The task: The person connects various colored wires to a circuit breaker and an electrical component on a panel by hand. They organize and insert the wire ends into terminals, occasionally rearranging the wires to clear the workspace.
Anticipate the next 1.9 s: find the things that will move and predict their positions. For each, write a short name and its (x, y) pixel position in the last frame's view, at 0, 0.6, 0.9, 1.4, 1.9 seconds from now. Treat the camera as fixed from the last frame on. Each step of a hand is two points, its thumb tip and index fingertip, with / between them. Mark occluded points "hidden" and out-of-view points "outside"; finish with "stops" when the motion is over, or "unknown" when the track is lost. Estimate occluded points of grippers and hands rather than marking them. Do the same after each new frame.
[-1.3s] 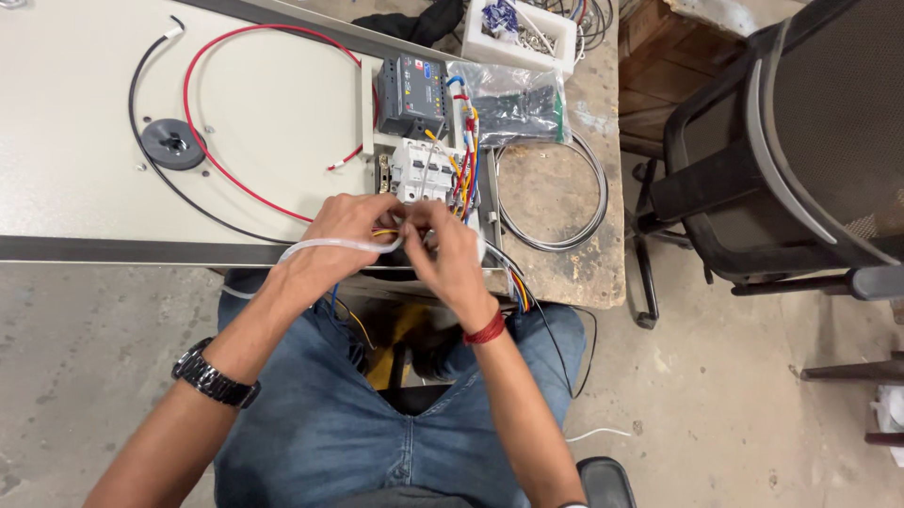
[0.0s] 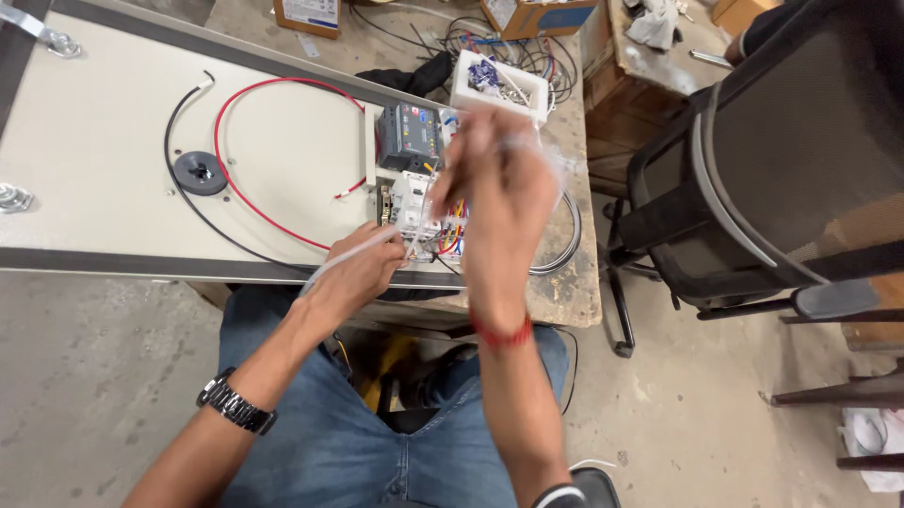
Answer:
translucent white spiral cable wrap: (410, 226) (552, 155) (480, 186) (517, 219) (516, 223)
left hand: (401, 262)/(402, 261) (399, 250)/(403, 249) (397, 247)/(390, 250) (397, 255)/(393, 238) (393, 261)/(394, 254)
right hand: (466, 132)/(450, 119) (431, 127)/(438, 122) (417, 248)/(401, 240) (423, 258)/(412, 252) (422, 255)/(416, 249)

